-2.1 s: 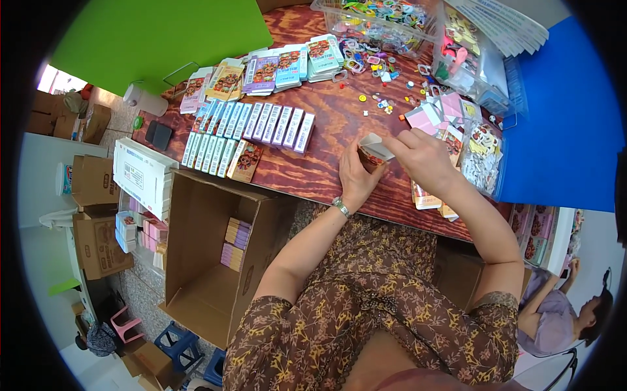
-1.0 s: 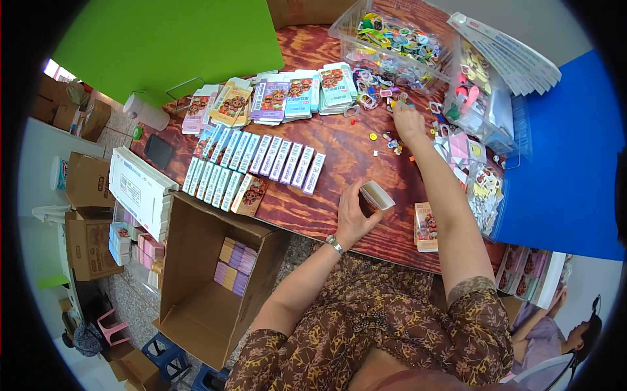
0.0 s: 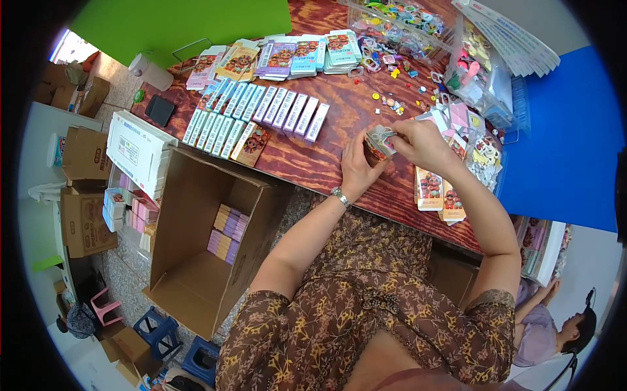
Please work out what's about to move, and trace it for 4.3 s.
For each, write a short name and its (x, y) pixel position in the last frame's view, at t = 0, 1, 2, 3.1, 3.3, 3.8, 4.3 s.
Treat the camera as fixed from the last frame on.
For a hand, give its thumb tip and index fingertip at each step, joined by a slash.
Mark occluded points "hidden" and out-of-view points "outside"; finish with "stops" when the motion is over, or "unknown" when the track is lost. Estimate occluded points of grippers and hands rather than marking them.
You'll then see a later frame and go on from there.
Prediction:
orange printed small carton: (378, 145) (377, 142) (378, 144) (360, 143) stops
pale plastic clip charm: (384, 137) (370, 126) (380, 135) hidden hidden hidden hidden
left hand: (388, 159)/(366, 129) (386, 158)/(365, 128) (389, 157)/(365, 127) (376, 160)/(354, 131) stops
right hand: (392, 138)/(393, 133) (381, 132)/(385, 125) (389, 140)/(385, 131) (475, 145)/(481, 139) (481, 145)/(485, 143) (468, 171)/(470, 167) (480, 166)/(481, 158)

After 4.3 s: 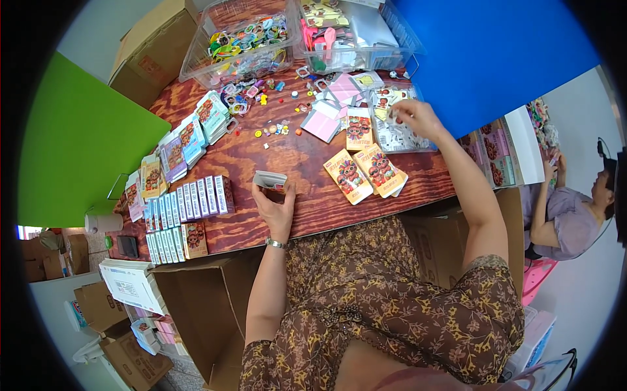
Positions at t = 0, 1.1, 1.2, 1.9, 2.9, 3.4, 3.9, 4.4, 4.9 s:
orange printed small carton: (270, 183) (274, 180) (274, 180) (284, 178) (284, 182) (280, 186) stops
cartoon sticker: hidden (395, 135) (394, 134) (274, 173) hidden hidden hidden hidden hidden
left hand: (292, 185)/(257, 175) (294, 184)/(261, 174) (294, 183)/(261, 173) (301, 179)/(270, 172) (276, 191)/(271, 182) (278, 193)/(272, 187) (280, 192)/(265, 184) (281, 192)/(265, 180) (281, 192)/(264, 178)
right hand: (397, 117)/(393, 110) (396, 133)/(398, 131) (397, 131)/(398, 129) (284, 167)/(285, 161) (296, 175)/(288, 170) (292, 184)/(285, 179) (287, 183)/(280, 181) (289, 191)/(285, 189) (286, 193)/(282, 192)

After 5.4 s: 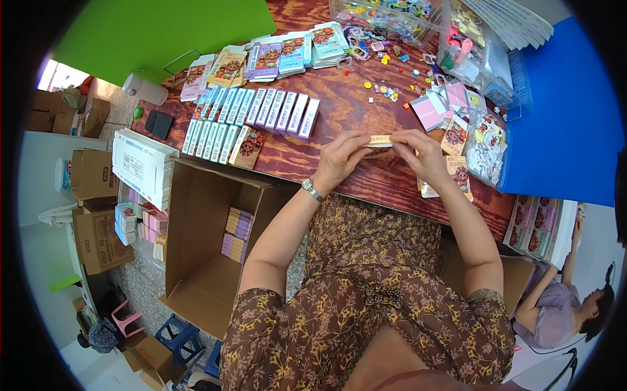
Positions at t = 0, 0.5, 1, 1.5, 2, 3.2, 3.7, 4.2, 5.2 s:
orange printed small carton: (379, 144) (381, 144) (363, 152) (267, 151) stops
orange printed small carton: (430, 184) (430, 184) (430, 184) (430, 184) (429, 167) (400, 141) (393, 138) (380, 123) (388, 121)
pink card packet: hidden hidden hidden (429, 110) (429, 110) (410, 127) (393, 131) (382, 121) hidden
left hand: (367, 150)/(368, 137) (369, 151)/(370, 139) (355, 161)/(352, 148) (257, 144)/(254, 129) (365, 172)/(366, 145) (393, 155)/(373, 117) (392, 156)/(372, 119) (385, 154)/(362, 118) (389, 156)/(369, 122)
right hand: (397, 147)/(394, 135) (394, 150)/(393, 141) (400, 156)/(393, 144) (432, 129)/(432, 113) (412, 152)/(411, 137) (429, 133)/(427, 122) (403, 132)/(396, 121) (391, 133)/(390, 119) (357, 68)/(358, 58)

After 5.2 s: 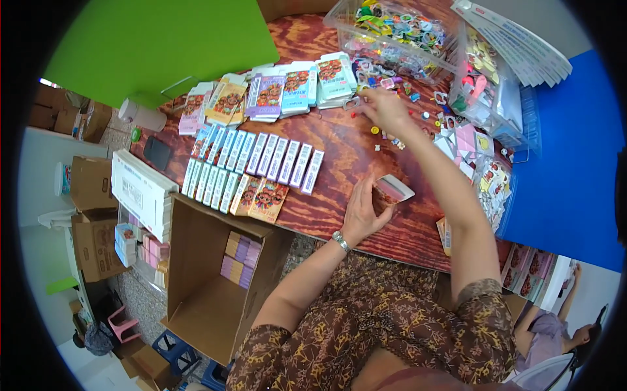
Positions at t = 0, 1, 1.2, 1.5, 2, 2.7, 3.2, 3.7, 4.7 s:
orange printed small carton: (391, 192) (388, 188) (387, 189) (385, 189) (384, 186) (384, 187) (378, 189) (378, 187) (388, 190)
lavender plastic clip charm: hidden (399, 162) (393, 186) (389, 184) hidden hidden hidden hidden hidden
cartoon sticker: hidden hidden hidden hidden hidden hidden hidden (467, 203) (451, 197)
right hand: (359, 110)/(361, 98) (402, 163)/(399, 152) (395, 189)/(394, 177) (399, 184)/(395, 173) (398, 179)/(398, 175) (498, 172)/(499, 166) (488, 182)/(496, 181) (468, 204)/(471, 197) (458, 196)/(459, 197)

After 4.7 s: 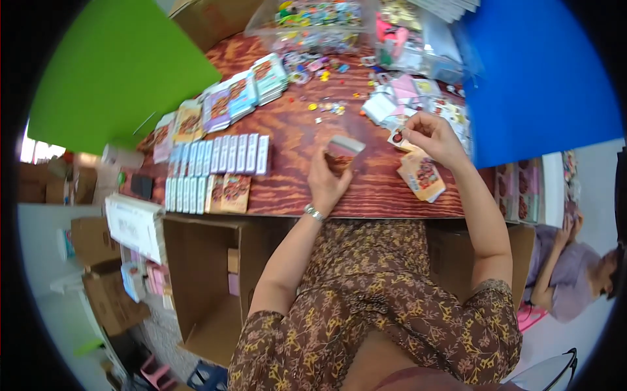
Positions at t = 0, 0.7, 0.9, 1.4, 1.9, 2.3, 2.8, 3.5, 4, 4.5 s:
orange printed small carton: (342, 153) (338, 155) (337, 153) (340, 158) (340, 163) (340, 165) (336, 164) (342, 164) (309, 175) (220, 194)
cartoon sticker: (398, 137) (336, 149) hidden hidden hidden hidden hidden hidden hidden hidden
left hand: (346, 169)/(323, 145) (349, 168)/(321, 143) (348, 167)/(318, 142) (336, 169)/(326, 150) (331, 169)/(334, 160) (333, 170)/(328, 163) (333, 169)/(324, 159) (333, 168)/(333, 159) (309, 180)/(304, 167) (253, 192)/(229, 176)
right hand: (403, 134)/(406, 135) (348, 150)/(344, 143) (359, 152)/(355, 142) (355, 161)/(347, 154) (354, 152)/(349, 146) (353, 157)/(348, 152) (352, 166)/(338, 156) (362, 165)/(348, 148) (364, 167)/(353, 152) (358, 176)/(345, 163)

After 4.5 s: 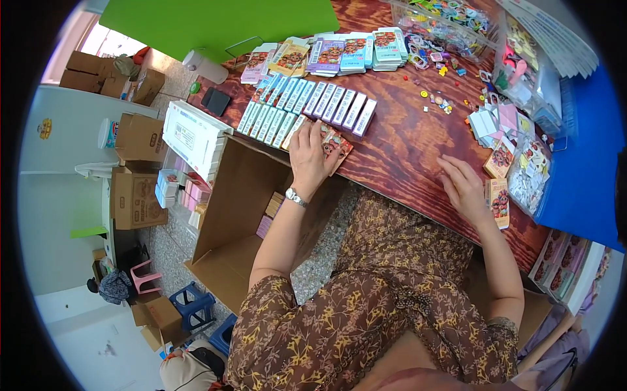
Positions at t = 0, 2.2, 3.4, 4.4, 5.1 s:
orange printed small carton: (498, 202) (448, 161) (437, 149) stops
pale card packet: (483, 124) (480, 123) (441, 143) hidden hidden
left hand: (337, 148)/(320, 123) (446, 181)/(439, 142) (439, 170)/(426, 136) stops
right hand: (445, 178)/(441, 160) (480, 129)/(493, 119) (447, 165)/(438, 149) (431, 68)/(432, 62) (450, 70)/(451, 68)

